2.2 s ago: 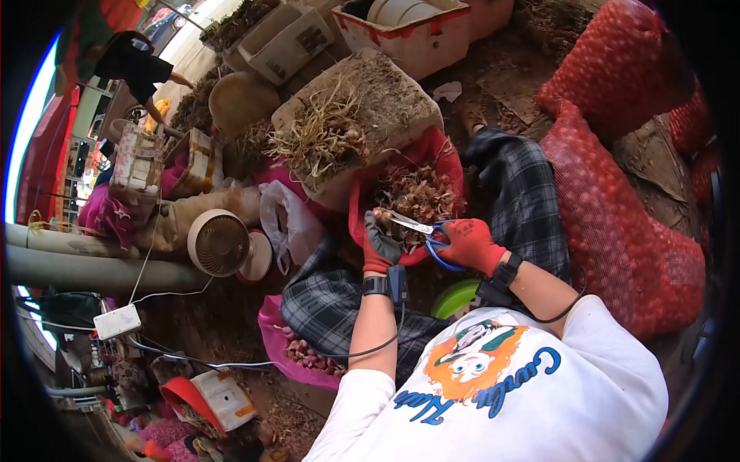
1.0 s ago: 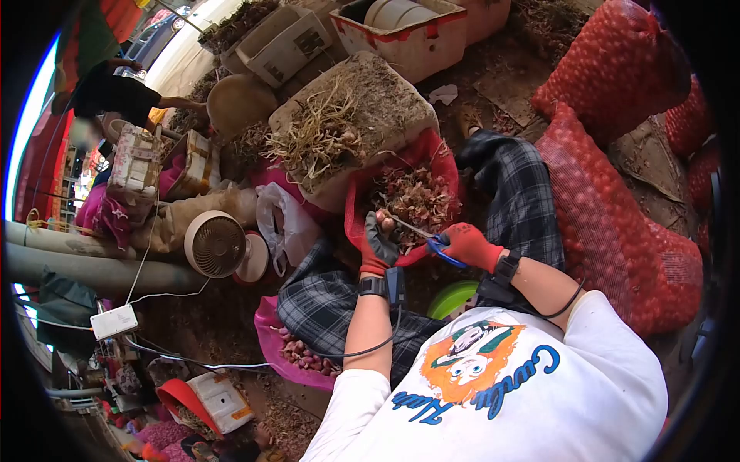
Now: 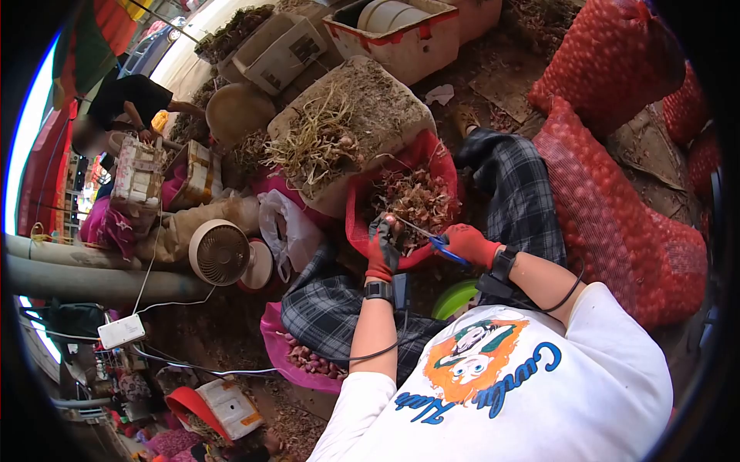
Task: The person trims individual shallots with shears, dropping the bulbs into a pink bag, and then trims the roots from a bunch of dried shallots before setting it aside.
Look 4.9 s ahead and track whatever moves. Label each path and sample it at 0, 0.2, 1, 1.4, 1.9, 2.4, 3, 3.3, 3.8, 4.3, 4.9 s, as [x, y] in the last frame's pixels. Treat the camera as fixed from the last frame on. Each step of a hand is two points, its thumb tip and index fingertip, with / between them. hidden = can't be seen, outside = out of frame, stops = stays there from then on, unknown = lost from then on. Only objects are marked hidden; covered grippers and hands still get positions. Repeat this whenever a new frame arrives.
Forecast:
blue-handled shears: [431, 238] [428, 237] [435, 231] [440, 232] [409, 207] [423, 211] [413, 226] [416, 222] [427, 215] [420, 210] [419, 211]
small cluster of shallots: [388, 221] [388, 223] [383, 217] [387, 217] [397, 217] [413, 230] [409, 244] [409, 241] [416, 230] [411, 228] [407, 225]
left hand: [386, 219]/[388, 218] [381, 221]/[386, 221] [388, 221]/[381, 208] [391, 221]/[386, 208] [398, 220]/[394, 206] [399, 240]/[404, 238] [410, 254]/[395, 248] [401, 239]/[395, 247] [404, 231]/[401, 223] [411, 242]/[403, 237] [408, 233]/[401, 218]
right hand: [433, 247]/[447, 239] [431, 253]/[446, 245] [434, 248]/[454, 239] [443, 247]/[459, 237] [414, 222]/[406, 217] [419, 227]/[412, 229] [420, 245]/[415, 240] [419, 240]/[414, 239] [419, 219]/[413, 229] [417, 219]/[406, 225] [421, 218]/[417, 227]

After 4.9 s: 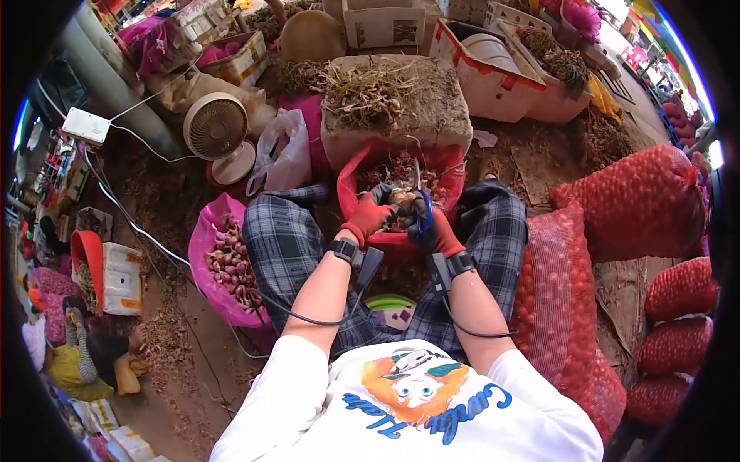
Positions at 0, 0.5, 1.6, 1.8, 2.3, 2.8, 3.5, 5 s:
blue-handled shears: [420, 193] [428, 193] [398, 196] [421, 190] [424, 188] [419, 191] [398, 205] [415, 204]
small cluster of shallots: [401, 199] [399, 201] [388, 207] [391, 197] [387, 194] [393, 206] [356, 175] [361, 179]
left hand: [398, 206]/[400, 190] [385, 196]/[387, 195] [380, 200]/[376, 201] [391, 194]/[400, 196] [378, 183]/[386, 192] [387, 190]/[398, 196] [351, 177]/[343, 165] [360, 178]/[371, 169]
right hand: [418, 199]/[409, 206] [411, 208]/[407, 201] [399, 214]/[396, 197] [411, 204]/[405, 193] [415, 198]/[409, 195] [409, 207]/[403, 198] [395, 223]/[415, 211] [411, 220]/[427, 204]

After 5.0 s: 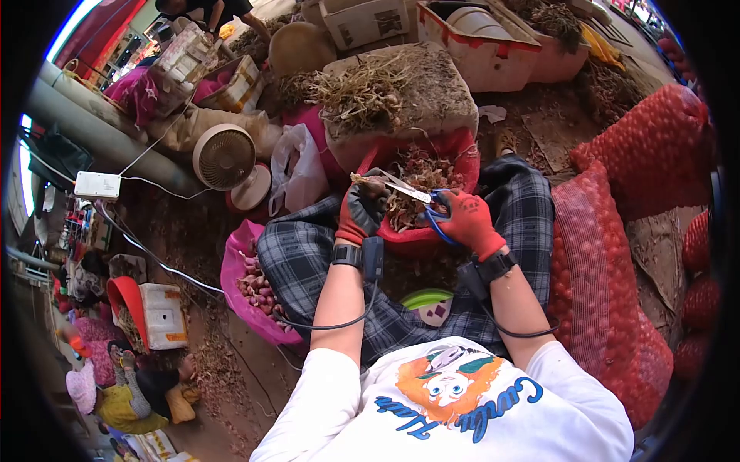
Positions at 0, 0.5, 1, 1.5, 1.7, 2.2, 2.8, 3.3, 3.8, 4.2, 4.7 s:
blue-handled shears: [428, 199] [432, 195] [420, 190] [409, 197] [408, 198] [437, 188] [441, 197] [442, 183] [441, 173] [435, 175] [430, 186]
small cluster of shallots: [370, 184] [386, 191] [403, 201] [397, 203] [403, 198] [402, 203] [413, 203] [413, 197] [411, 193] [410, 194] [408, 205]
left hand: [368, 183]/[378, 172] [378, 186]/[392, 186] [392, 194]/[380, 168] [399, 199]/[393, 203] [399, 198]/[394, 201] [405, 205]/[410, 205] [406, 200]/[403, 191] [384, 192]/[385, 183] [412, 191]/[419, 186] [418, 195]/[422, 189] [399, 190]/[410, 198]
right hand: [427, 216]/[440, 197] [428, 211]/[442, 204] [419, 205]/[415, 192] [402, 215]/[409, 213] [397, 218]/[403, 213] [423, 195]/[414, 202] [427, 200]/[414, 200] [420, 195]/[411, 195] [428, 187]/[418, 190] [427, 189]/[417, 189] [415, 199]/[415, 197]

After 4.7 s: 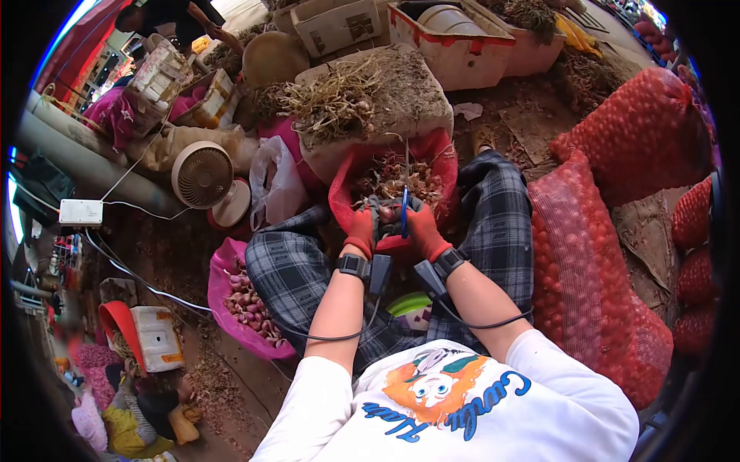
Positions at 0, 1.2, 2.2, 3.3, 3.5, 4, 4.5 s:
blue-handled shears: [406, 192] [394, 194] [397, 194] [404, 188] [408, 185] [416, 178] [411, 182]
small cluster of shallots: [386, 213] [386, 214] [389, 209] [391, 198] [397, 200] [407, 193] [389, 189]
left hand: [376, 198]/[387, 205] [380, 217]/[375, 209] [392, 217]/[380, 203] [388, 207]/[389, 201] [383, 205]/[387, 206] [380, 218]/[373, 216] [385, 200]/[381, 188]
right hand: [392, 206]/[392, 204] [392, 219]/[396, 205] [398, 212]/[399, 195] [398, 204]/[395, 191] [402, 202]/[395, 197] [412, 191]/[400, 192] [400, 200]/[396, 183]

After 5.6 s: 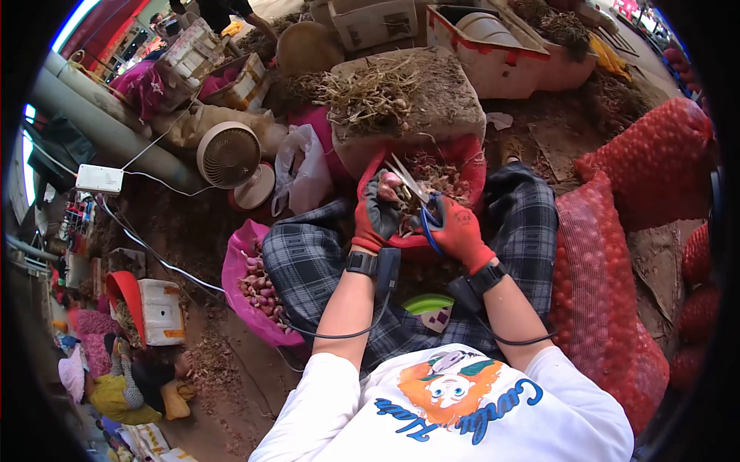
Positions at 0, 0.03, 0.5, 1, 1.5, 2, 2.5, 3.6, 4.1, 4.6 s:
blue-handled shears: [423, 199] [422, 202] [417, 216] [427, 210] [429, 213] [456, 188] [445, 196] [458, 185] [444, 193] [436, 198]
small cluster of shallots: [390, 185] [383, 184] [375, 179] [374, 184] [383, 185] [400, 192] [427, 214] [429, 197] [430, 206] [423, 216]
left hand: [386, 187]/[390, 177] [377, 184]/[383, 175] [361, 176]/[367, 169] [366, 183]/[368, 176] [368, 175]/[380, 180] [392, 192]/[398, 192] [426, 217]/[432, 207] [424, 211]/[424, 186] [421, 213]/[425, 201] [416, 214]/[414, 205]
right hand: [418, 223]/[435, 204] [419, 225]/[435, 206] [415, 235]/[432, 220] [427, 228]/[442, 215] [433, 228]/[448, 218] [447, 208]/[442, 201] [431, 218]/[430, 212] [449, 197]/[440, 197] [436, 207]/[432, 202] [433, 215]/[436, 209]

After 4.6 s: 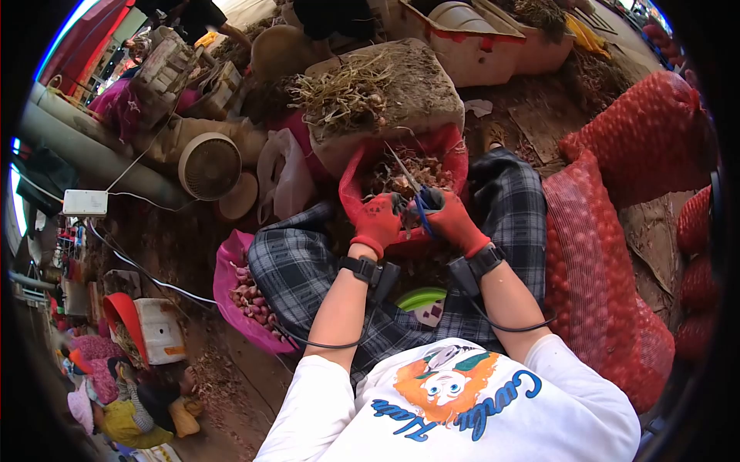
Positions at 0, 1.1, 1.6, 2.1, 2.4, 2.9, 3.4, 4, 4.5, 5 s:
blue-handled shears: [416, 191] [428, 181] [438, 168] [416, 193] [412, 186] [416, 209] [402, 218] [430, 189] [433, 184] [417, 201]
small cluster of shallots: [406, 210] [416, 192] [406, 189] [398, 204] [393, 197] [396, 211] [400, 221] [400, 199] [396, 197] [358, 181]
left hand: [399, 209]/[396, 200] [411, 200]/[407, 181] [395, 194]/[401, 196] [391, 197]/[400, 194] [386, 199]/[391, 195] [396, 204]/[399, 206] [399, 211]/[403, 210] [391, 193]/[400, 185] [403, 199]/[403, 195] [361, 180]/[359, 173]
right hand: [415, 208]/[418, 203] [429, 193]/[415, 195] [424, 190]/[426, 179] [417, 206]/[425, 190] [410, 206]/[420, 191] [415, 221]/[418, 213] [404, 230]/[413, 222] [428, 193]/[436, 194] [422, 197]/[413, 190] [417, 217]/[431, 205]

